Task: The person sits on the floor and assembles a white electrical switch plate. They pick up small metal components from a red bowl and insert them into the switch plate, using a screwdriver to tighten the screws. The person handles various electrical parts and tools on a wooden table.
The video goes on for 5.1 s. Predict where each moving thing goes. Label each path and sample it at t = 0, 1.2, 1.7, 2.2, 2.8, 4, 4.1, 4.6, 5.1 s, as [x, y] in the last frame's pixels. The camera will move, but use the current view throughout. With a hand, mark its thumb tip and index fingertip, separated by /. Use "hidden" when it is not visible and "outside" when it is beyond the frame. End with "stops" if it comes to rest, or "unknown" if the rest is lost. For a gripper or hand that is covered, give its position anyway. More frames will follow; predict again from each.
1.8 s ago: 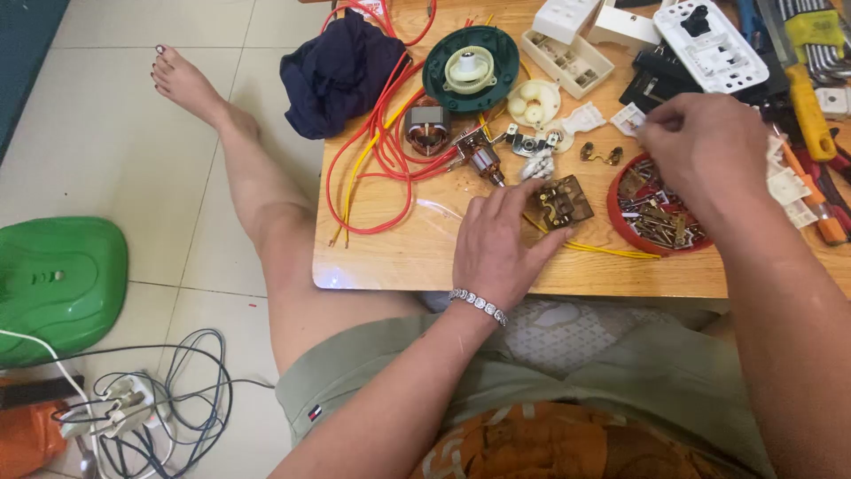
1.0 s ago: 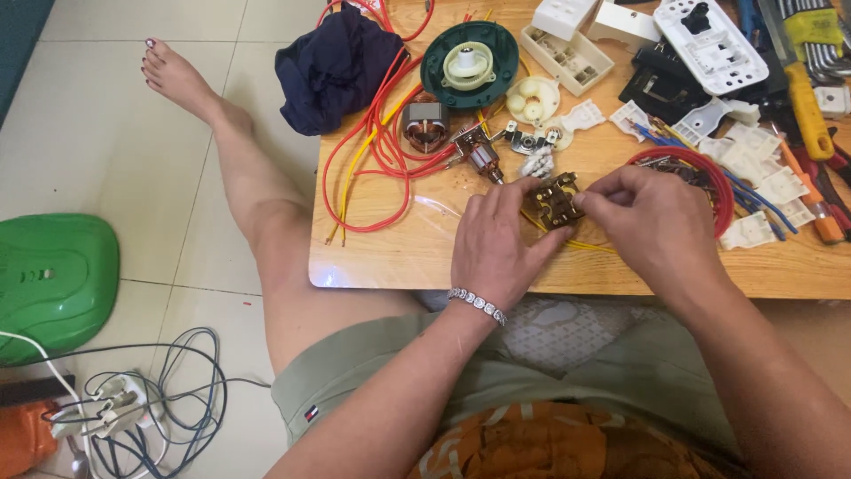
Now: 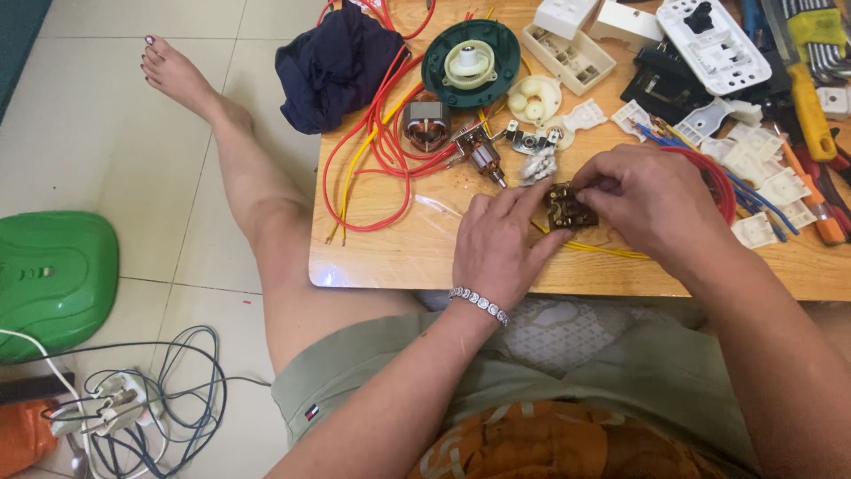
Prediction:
dark translucent socket terminal block: [569, 206] [590, 161] [596, 159] [605, 155] [607, 163] [526, 204] [526, 205] [508, 202] [509, 200]
white switch plate: [711, 44] [711, 44] [711, 44] [711, 44] [731, 43] [584, 199] [582, 200] [572, 191] [590, 194]
bunch of small white ceramic pieces: [539, 165] [547, 157] [804, 65] hidden hidden hidden hidden [774, 150] [774, 150]
red bowl of screws and metal parts: [679, 198] [679, 198] [679, 198] [679, 198] [679, 198] [679, 198] [701, 216] [729, 202] [731, 211]
left hand: [564, 234]/[548, 174] [530, 167]/[528, 159] [587, 181]/[586, 146] [613, 215]/[601, 154] [611, 195]/[597, 139] [538, 239]/[515, 184] [537, 242]/[514, 186] [522, 234]/[496, 181] [517, 233]/[492, 181]
right hand: [592, 199]/[583, 186] [588, 187]/[615, 125] [823, 77]/[846, 62] [792, 18]/[781, 10] [787, 49]/[793, 54] [607, 231]/[609, 207] [595, 236]/[607, 210] [618, 218]/[630, 198] [616, 210]/[634, 171]

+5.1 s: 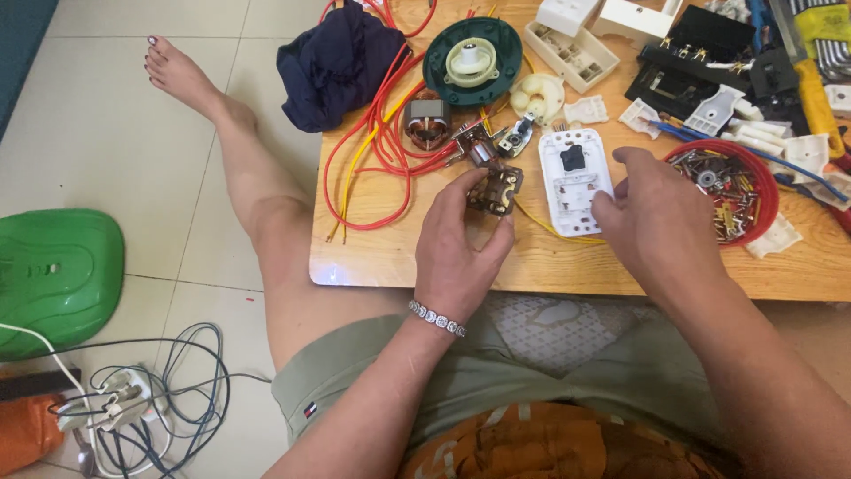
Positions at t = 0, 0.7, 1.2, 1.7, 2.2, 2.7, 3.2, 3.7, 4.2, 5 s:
dark translucent socket terminal block: [496, 189] [562, 200] [577, 202] [624, 180] [624, 163] [636, 154] [632, 187] [605, 186] [581, 188] [571, 185]
white switch plate: [577, 182] [571, 180] [571, 180] [571, 180] [584, 179] [599, 186] [599, 186] [596, 176] [564, 176] [561, 171]
yellow wire: [553, 233] [553, 233] [553, 233] [553, 233] [553, 233] [541, 269] [527, 308] [584, 237] stops
left hand: [505, 223]/[479, 171] [526, 191]/[547, 201] [551, 209]/[550, 198] [528, 219]/[528, 193] [556, 186]/[539, 175] [550, 211]/[547, 209] [519, 221]/[529, 206] [568, 197]/[556, 181] [541, 174]/[543, 172] [530, 179]/[551, 181]
right hand: [606, 198]/[623, 159] [593, 218]/[580, 190] [605, 204]/[600, 206] [647, 180]/[638, 184] [640, 163]/[640, 168] [657, 155]/[662, 154] [647, 189]/[651, 186] [613, 194]/[626, 189] [601, 189]/[589, 189] [589, 188]/[581, 187]

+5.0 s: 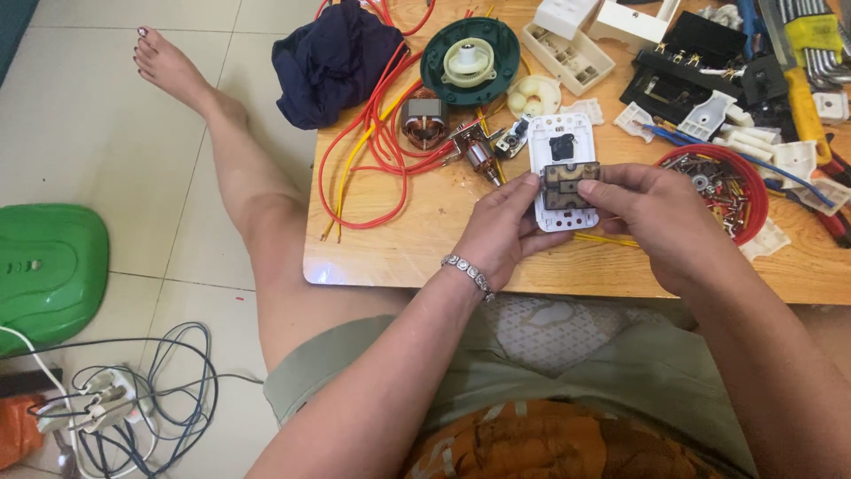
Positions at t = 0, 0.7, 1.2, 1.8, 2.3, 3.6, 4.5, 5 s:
left hand: [531, 179]/[551, 182] [530, 180]/[549, 184] [525, 179]/[546, 181] [520, 176]/[540, 175] [524, 178]/[548, 180] [525, 177]/[546, 180] [535, 181]/[547, 175] [551, 193]/[548, 173]
right hand: [590, 190]/[582, 189] [587, 190]/[598, 178] [579, 190]/[582, 194] [571, 207]/[578, 154] [571, 223]/[578, 158] [567, 220]/[579, 153] [568, 221]/[582, 155] [560, 238]/[575, 145]

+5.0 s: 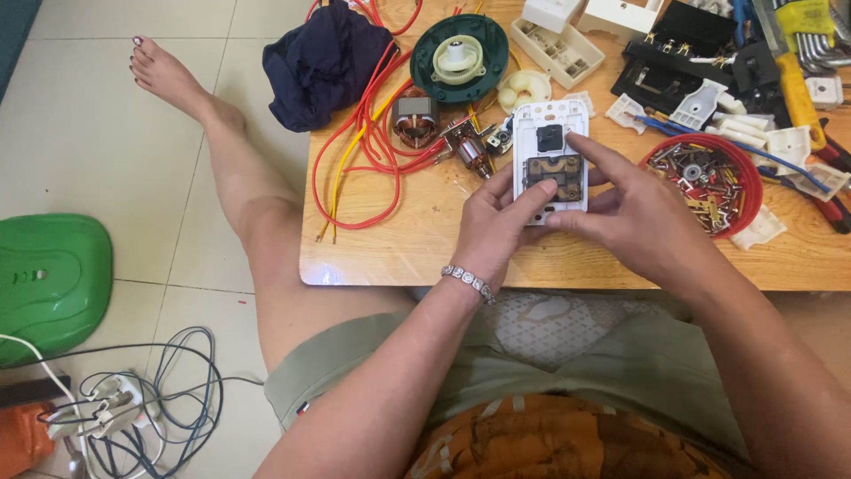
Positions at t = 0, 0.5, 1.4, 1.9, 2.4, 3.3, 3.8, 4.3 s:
dark translucent socket terminal block: [555, 178] [565, 185] [548, 176] [567, 171] stops
white switch plate: [551, 162] [563, 165] [554, 164] [573, 159] [579, 160] stops
left hand: [545, 188]/[543, 169] [560, 207]/[550, 161] [540, 188]/[538, 179] [560, 182]/[560, 177] stops
right hand: [556, 234]/[568, 139] [583, 185]/[605, 124] [757, 155]/[753, 151] [704, 193]/[702, 182] [722, 192]/[706, 181] [693, 193]/[701, 190] [705, 201]/[675, 191] [722, 209]/[704, 211]

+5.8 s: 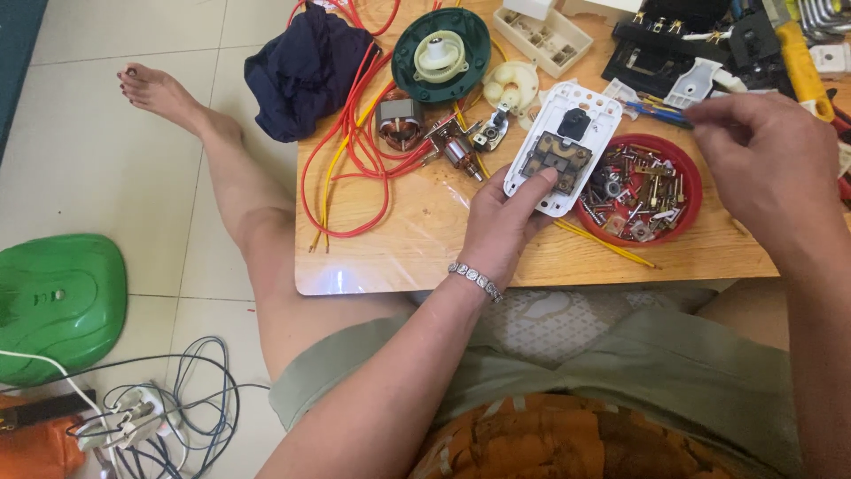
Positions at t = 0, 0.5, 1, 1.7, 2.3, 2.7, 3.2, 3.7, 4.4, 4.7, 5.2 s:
small metal screw: hidden hidden hidden hidden hidden [690, 140] [625, 139] [557, 154] stops
left hand: [545, 178]/[548, 167] [544, 176]/[546, 167] [545, 177]/[547, 167] [544, 176]/[547, 165] [545, 174]/[547, 166] [545, 174]/[548, 165] [548, 183]/[544, 152] [550, 194]/[530, 150] stops
right hand: [709, 128]/[704, 116] [698, 175]/[661, 175] [702, 166]/[677, 157] [681, 163]/[683, 161] [652, 162]/[663, 157] [676, 147]/[680, 144] [652, 128]/[648, 119] [567, 166]/[574, 156] [571, 176]/[575, 160] [574, 171]/[571, 161] [568, 176]/[572, 154]

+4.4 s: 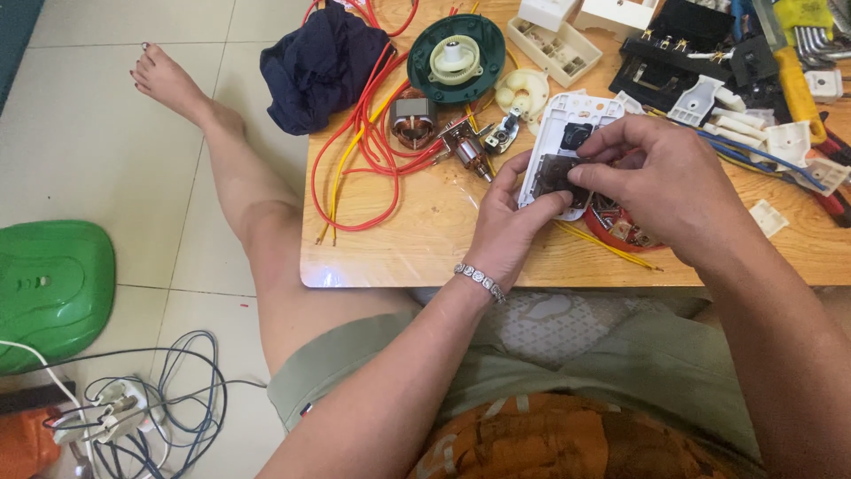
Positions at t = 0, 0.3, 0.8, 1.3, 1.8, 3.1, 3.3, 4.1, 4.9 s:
white switch plate: [569, 158] [568, 158] [567, 157] [566, 153] [569, 154] [564, 155] [564, 155] [551, 155] [546, 146]
left hand: [560, 204]/[543, 153] [559, 202]/[542, 154] [558, 202]/[542, 155] [558, 199]/[542, 151] [560, 200]/[541, 150] [559, 195]/[541, 157] [558, 197]/[538, 156] [553, 195]/[535, 150] [547, 166]/[535, 140]
right hand: [582, 178]/[586, 163] [586, 173]/[583, 164] [579, 178]/[585, 157] [581, 170]/[582, 153] [592, 156]/[595, 156] [567, 177]/[576, 156] [583, 167]/[581, 153] [682, 148]/[682, 141] [692, 176]/[694, 176]

